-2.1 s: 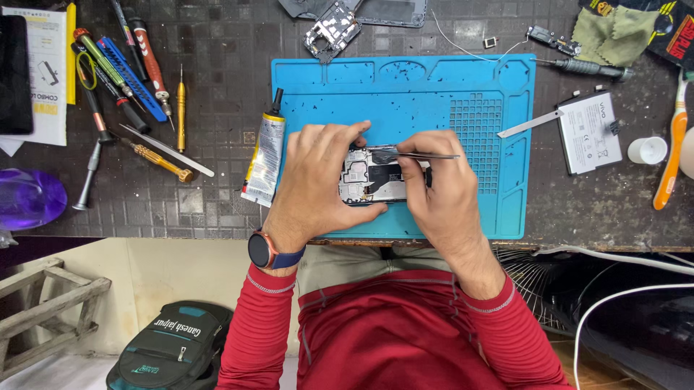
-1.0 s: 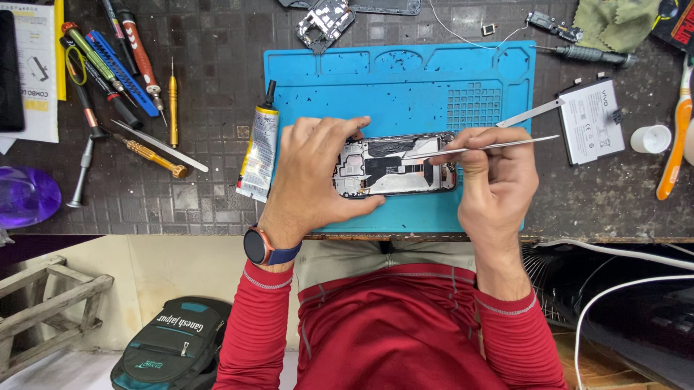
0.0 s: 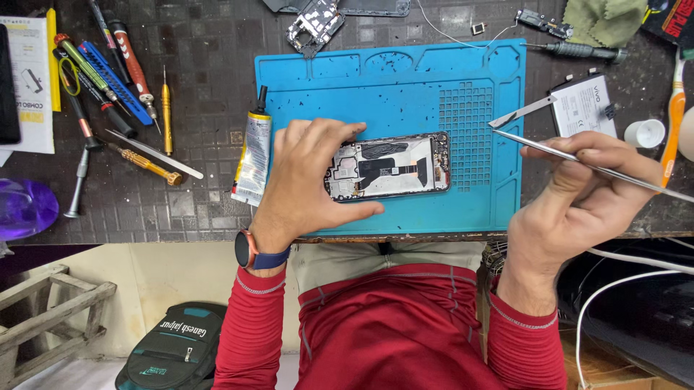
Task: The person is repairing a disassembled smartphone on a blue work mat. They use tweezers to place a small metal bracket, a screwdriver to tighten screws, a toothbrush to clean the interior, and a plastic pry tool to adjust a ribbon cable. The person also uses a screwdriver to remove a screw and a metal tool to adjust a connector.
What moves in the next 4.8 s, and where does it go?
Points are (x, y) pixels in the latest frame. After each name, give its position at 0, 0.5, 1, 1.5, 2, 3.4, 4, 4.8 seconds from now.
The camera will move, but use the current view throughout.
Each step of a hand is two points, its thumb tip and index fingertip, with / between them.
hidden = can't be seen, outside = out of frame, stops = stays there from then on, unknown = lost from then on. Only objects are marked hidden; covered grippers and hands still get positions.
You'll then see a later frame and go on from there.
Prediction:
silver metal tweezers: (594, 165) (575, 158) (585, 150) (589, 162) (584, 166) (568, 171) (580, 164) (547, 135)
opened smartphone frame: (388, 167) (393, 167) (399, 169) (402, 170) (401, 168) (395, 164) (390, 162) (386, 166)
thin black strip: (507, 121) (475, 129) (475, 129) (475, 129) (475, 129) (475, 129) (481, 120) (481, 91)
left hand: (378, 208)/(360, 130) (406, 146)/(405, 130) (424, 140)/(411, 138) (431, 139)/(417, 132) (413, 138)/(407, 137) (377, 148)/(382, 137) (369, 147)/(383, 130) (364, 147)/(377, 132)
right hand: (569, 161)/(588, 157) (528, 161)/(547, 162) (534, 157)/(549, 156) (528, 158)/(542, 155) (527, 157)/(541, 154) (523, 157)/(538, 154) (540, 148)/(552, 147) (500, 125)/(513, 116)

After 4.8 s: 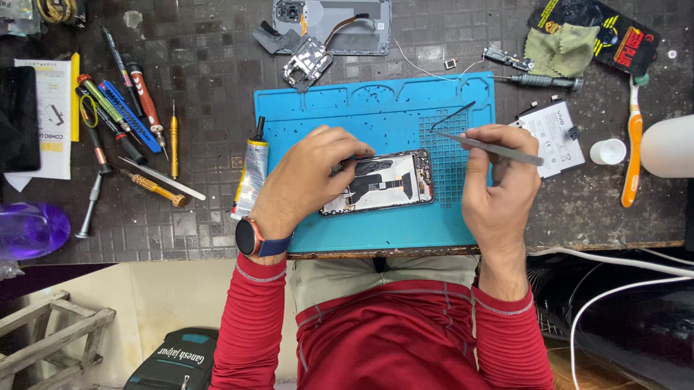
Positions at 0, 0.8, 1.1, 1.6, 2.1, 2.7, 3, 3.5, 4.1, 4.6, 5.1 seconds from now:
silver metal tweezers: (490, 147) (434, 143) stops
small circuit board with white wire: (507, 58) (507, 58) (507, 58) (504, 44) (455, 170) (434, 214) (442, 214) (462, 199) (440, 168) (431, 174) (429, 172)
thin black strip: (453, 115) (484, 107) stops
left hand: (354, 166)/(366, 152) (353, 166)/(363, 155) (351, 166)/(360, 156) (343, 171)/(347, 154) (376, 195)/(388, 188) (381, 213)/(394, 201) (399, 226)/(404, 215) (411, 228)/(411, 217) (388, 206)/(372, 151) (376, 179)/(373, 172) (377, 191)/(373, 187)
right hand: (475, 145)/(486, 136) (458, 192)/(490, 169) (510, 92)/(519, 69) (506, 53)/(518, 45) (428, 179)/(456, 168) (431, 225)/(448, 200) (439, 225)/(452, 200) (463, 207)/(474, 188) (445, 168)/(451, 139) (436, 174)/(435, 145) (433, 175)/(432, 142)

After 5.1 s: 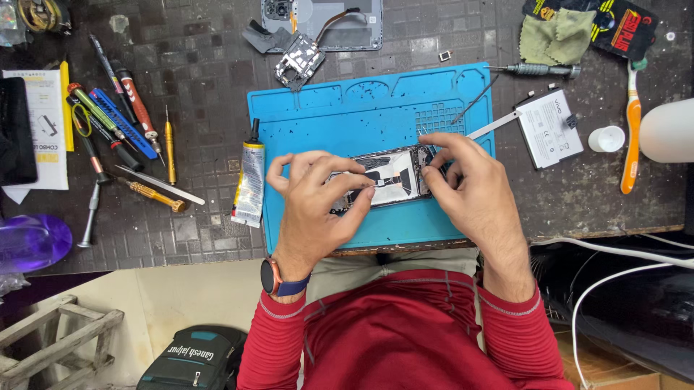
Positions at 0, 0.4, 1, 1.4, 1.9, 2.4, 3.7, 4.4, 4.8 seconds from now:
silver metal tweezers: (426, 140) (426, 140) (426, 140) (445, 164) (460, 159) (472, 172) stops
opened smartphone frame: (375, 180) (373, 180) (377, 178) (380, 177) (378, 178) (375, 178) (444, 108) (480, 127) (490, 126)
small circuit board with white wire: (423, 169) (422, 169) (424, 166) (424, 169) (424, 169) (423, 167) (419, 189) (410, 214) (420, 218)
left hand: (370, 190)/(366, 187) (367, 194)/(365, 191) (365, 194)/(362, 188) (361, 194)/(359, 187) (358, 190)/(356, 186) (370, 215)/(352, 149) (392, 195)/(391, 180) (385, 209)/(384, 198) (406, 216)/(406, 200)
right hand: (427, 171)/(425, 138) (426, 170)/(424, 141) (426, 171)/(437, 141) (450, 173)/(461, 154) (461, 167)/(473, 144) (423, 187)/(420, 138) (441, 182)/(447, 162) (431, 218)/(443, 171) (445, 217)/(460, 189)

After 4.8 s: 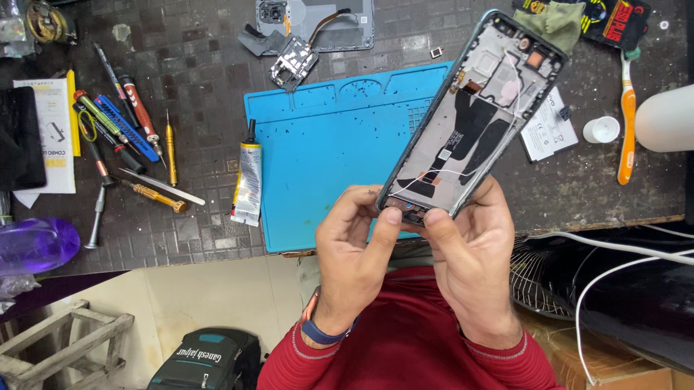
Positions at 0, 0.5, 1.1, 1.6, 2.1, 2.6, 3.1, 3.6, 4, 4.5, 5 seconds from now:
silver metal tweezers: (458, 166) (458, 166) (458, 166) (458, 166) (458, 166) (458, 166) (458, 166) (458, 166) (458, 166) (453, 158) (527, 116)
opened smartphone frame: (473, 119) (452, 126) (474, 130) (457, 134) (436, 122) (396, 154) (395, 157) (397, 158) (395, 159) (376, 173) (384, 190)
small circuit board with white wire: (411, 213) (415, 228) (422, 249) (423, 249) (391, 219) (368, 202) (364, 203) (366, 204) (357, 198) (322, 191) (334, 201)
left hand: (396, 212)/(396, 195) (394, 226)/(387, 218) (401, 247)/(385, 240) (406, 252)/(381, 245) (371, 213)/(367, 201) (351, 193)/(354, 184) (351, 190)/(354, 185) (350, 189)/(356, 189) (364, 196)/(357, 186) (326, 191)/(318, 156) (339, 205)/(326, 164)
right hand: (435, 211)/(450, 183) (452, 225)/(457, 207) (456, 239)/(467, 225) (460, 242)/(469, 227) (425, 224)/(433, 206) (421, 196)/(434, 173) (383, 223)/(383, 205) (387, 219)/(381, 210) (384, 220)/(381, 212) (451, 191)/(463, 172) (543, 160)/(546, 139)

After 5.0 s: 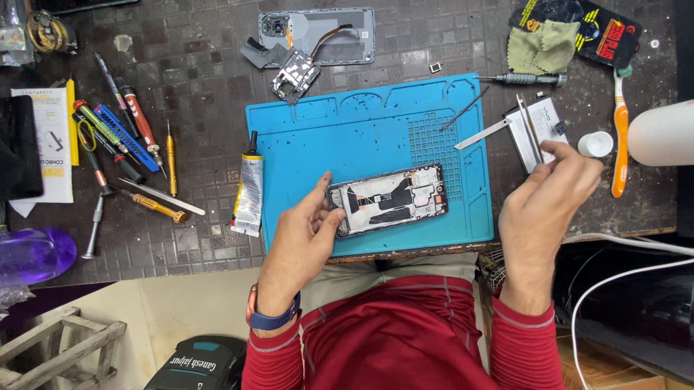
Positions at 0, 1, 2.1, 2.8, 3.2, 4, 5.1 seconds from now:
grey precision screwdriver: (524, 79) (517, 86) (435, 67) (445, 79) (427, 88) (422, 91) (378, 200)
right hand: (544, 175)/(546, 155) (512, 98)/(518, 86) (451, 75)/(457, 49) (444, 79)/(438, 65) (420, 93)/(421, 75) (416, 93)/(420, 77) (380, 206)/(408, 161)

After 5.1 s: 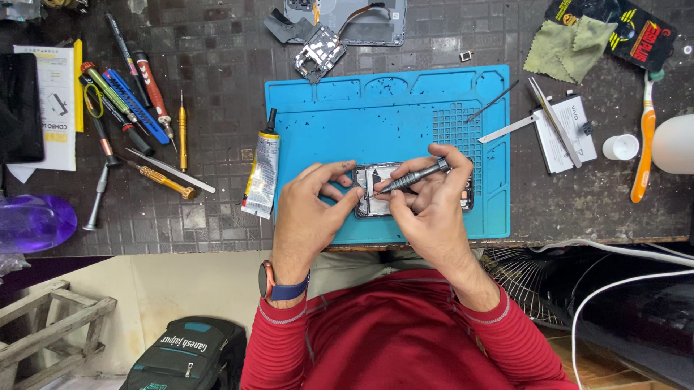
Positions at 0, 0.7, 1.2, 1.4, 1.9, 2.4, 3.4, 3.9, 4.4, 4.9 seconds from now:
small circuit board with white wire: (361, 191) (364, 191) hidden hidden hidden hidden (367, 164) stops
grey precision screwdriver: (412, 178) (451, 171) (459, 172) (459, 172) (458, 172) (460, 173) (555, 127) (573, 84) (513, 42) (513, 42)
left hand: (360, 192)/(353, 163) (366, 219)/(359, 160) (356, 206)/(354, 177) (351, 202)/(354, 182) (360, 217)/(358, 163) (359, 203)/(356, 161) (342, 202)/(358, 155) (356, 110)/(353, 82) (369, 218)/(362, 157) (374, 226)/(377, 171)
right hand: (395, 193)/(429, 148) (423, 180)/(473, 142) (427, 180)/(476, 144) (428, 180)/(477, 145) (428, 180)/(478, 144) (428, 179)/(477, 144) (524, 130)/(598, 102) (527, 94)/(598, 58) (632, 145)/(649, 124) (623, 168)/(650, 150)

